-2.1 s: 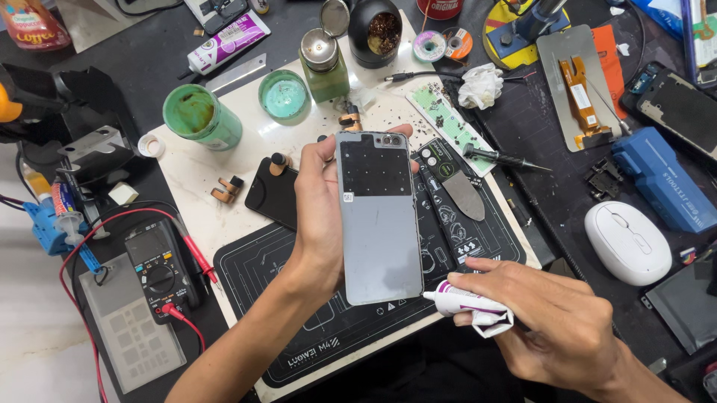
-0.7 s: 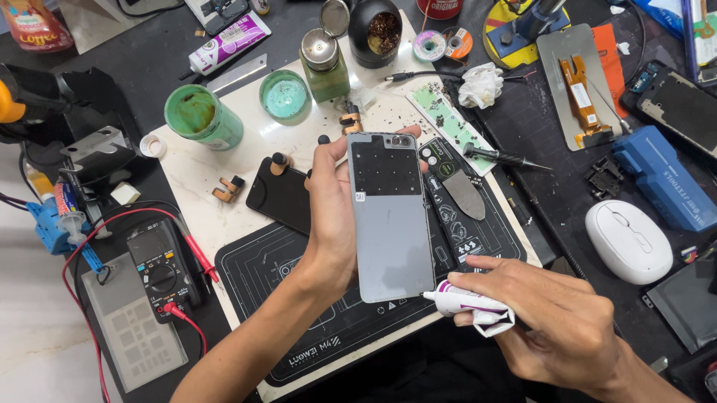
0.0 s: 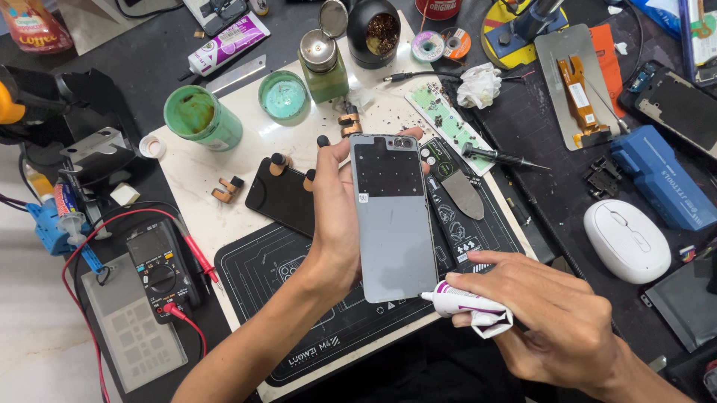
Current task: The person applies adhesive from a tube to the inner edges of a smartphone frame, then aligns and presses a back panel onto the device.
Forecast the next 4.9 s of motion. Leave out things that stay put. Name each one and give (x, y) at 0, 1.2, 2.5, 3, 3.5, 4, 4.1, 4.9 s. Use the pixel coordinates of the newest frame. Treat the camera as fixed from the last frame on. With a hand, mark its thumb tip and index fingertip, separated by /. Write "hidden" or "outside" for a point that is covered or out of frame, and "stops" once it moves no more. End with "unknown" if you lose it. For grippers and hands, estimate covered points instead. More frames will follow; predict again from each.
gray phone back panel: (394, 218) (399, 220) (407, 220) (407, 219) (404, 217) (403, 218) (406, 218) (410, 219)
left hand: (346, 141)/(421, 133) (348, 139)/(427, 135) (359, 140)/(435, 136) (359, 139)/(435, 135) (353, 139)/(431, 135) (352, 140)/(431, 135) stops

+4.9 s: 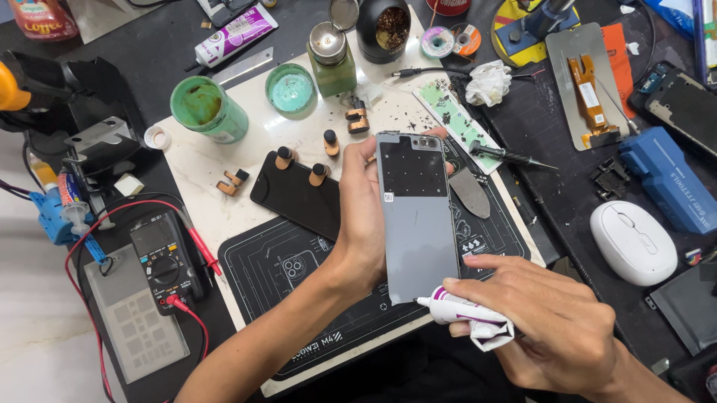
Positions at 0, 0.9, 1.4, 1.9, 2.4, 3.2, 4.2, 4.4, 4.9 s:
gray phone back panel: (418, 217) (423, 218) (420, 218) (422, 220) (426, 220) (428, 223) (434, 229) (435, 231) (437, 235)
left hand: (369, 138)/(447, 131) (376, 139)/(451, 134) (372, 139)/(448, 135) (374, 140)/(450, 135) (378, 140)/(454, 137) (379, 143)/(456, 139) (379, 146)/(461, 148) (378, 148)/(463, 149) (386, 150)/(467, 152)
right hand: (474, 308)/(454, 276) (463, 312)/(448, 280) (470, 308)/(450, 275) (463, 310)/(450, 278) (455, 315)/(447, 280) (452, 319)/(445, 283) (454, 310)/(446, 277) (457, 309)/(446, 277) (465, 305)/(453, 274)

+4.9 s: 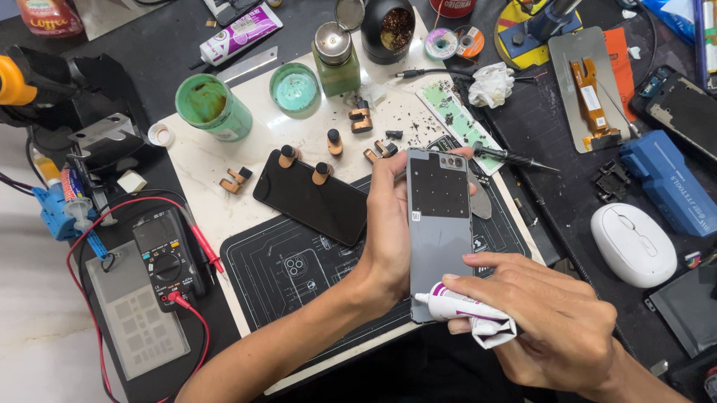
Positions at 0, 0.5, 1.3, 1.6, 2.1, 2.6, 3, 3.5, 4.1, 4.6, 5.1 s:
gray phone back panel: (440, 235) (444, 242) (445, 243) (442, 240) (441, 239) (446, 246) (449, 251) (452, 256) (455, 261) (458, 268) (461, 276)
crumpled white and purple adhesive tube: (469, 311) (473, 308) (474, 310) (473, 314) (472, 320) (478, 309) (481, 306) (484, 303) (489, 296) (493, 296) (498, 291)
left hand: (390, 150)/(471, 152) (400, 159)/(475, 159) (397, 158)/(476, 157) (395, 157)/(474, 156) (391, 156)/(470, 153) (398, 162)/(477, 161) (407, 165)/(481, 165) (408, 168)/(484, 169) (410, 173)/(488, 175) (409, 182)/(487, 181) (418, 184)/(496, 187)
right hand: (468, 305)/(456, 274) (465, 304)/(458, 271) (463, 306)/(459, 274) (458, 310)/(455, 275) (462, 314)/(454, 281) (469, 304)/(465, 270) (474, 301)/(465, 269) (481, 294)/(469, 264) (494, 288)/(478, 257) (490, 287)/(481, 255) (488, 287)/(487, 255)

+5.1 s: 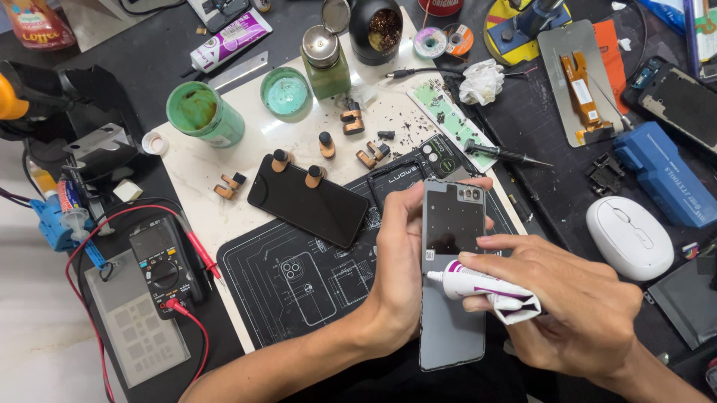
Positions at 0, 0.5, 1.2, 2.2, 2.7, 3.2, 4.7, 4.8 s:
gray phone back panel: (454, 274) (457, 280) (459, 286) (463, 293) (467, 299) (472, 303) (474, 311) (475, 312)
crumpled white and purple adhesive tube: (488, 289) (493, 282) (497, 273) (504, 263) (511, 259) (518, 255) (523, 253) (525, 247)
left hand: (408, 185)/(486, 184) (412, 188)/(492, 189) (413, 193)/(493, 196) (421, 198)/(503, 204) (429, 204)/(509, 208) (430, 209)/(508, 215) (434, 217)/(495, 233) (437, 218)/(498, 236)
right hand: (479, 285)/(476, 253) (479, 280)/(481, 243) (486, 270)/(488, 229) (481, 266)/(495, 225) (487, 260)/(503, 222) (496, 253)/(507, 216) (499, 248)/(512, 213) (501, 245)/(511, 210)

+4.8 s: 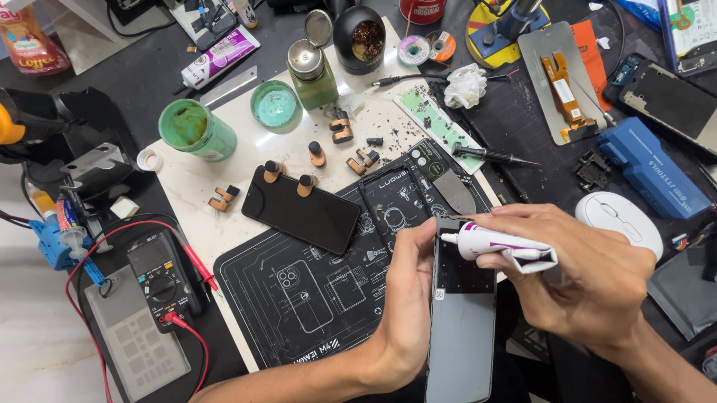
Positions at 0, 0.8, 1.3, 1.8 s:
gray phone back panel: (464, 312) (465, 317) (454, 301) (362, 165)
crumpled white and purple adhesive tube: (504, 246) (508, 235) (591, 187) (493, 172)
left hand: (422, 223)/(482, 237) (422, 225)/(491, 250) (406, 208)/(490, 214) (283, 109)/(355, 115)
right hand: (482, 245)/(489, 211) (485, 236)/(494, 204) (555, 189)/(563, 164) (488, 185)/(495, 158)

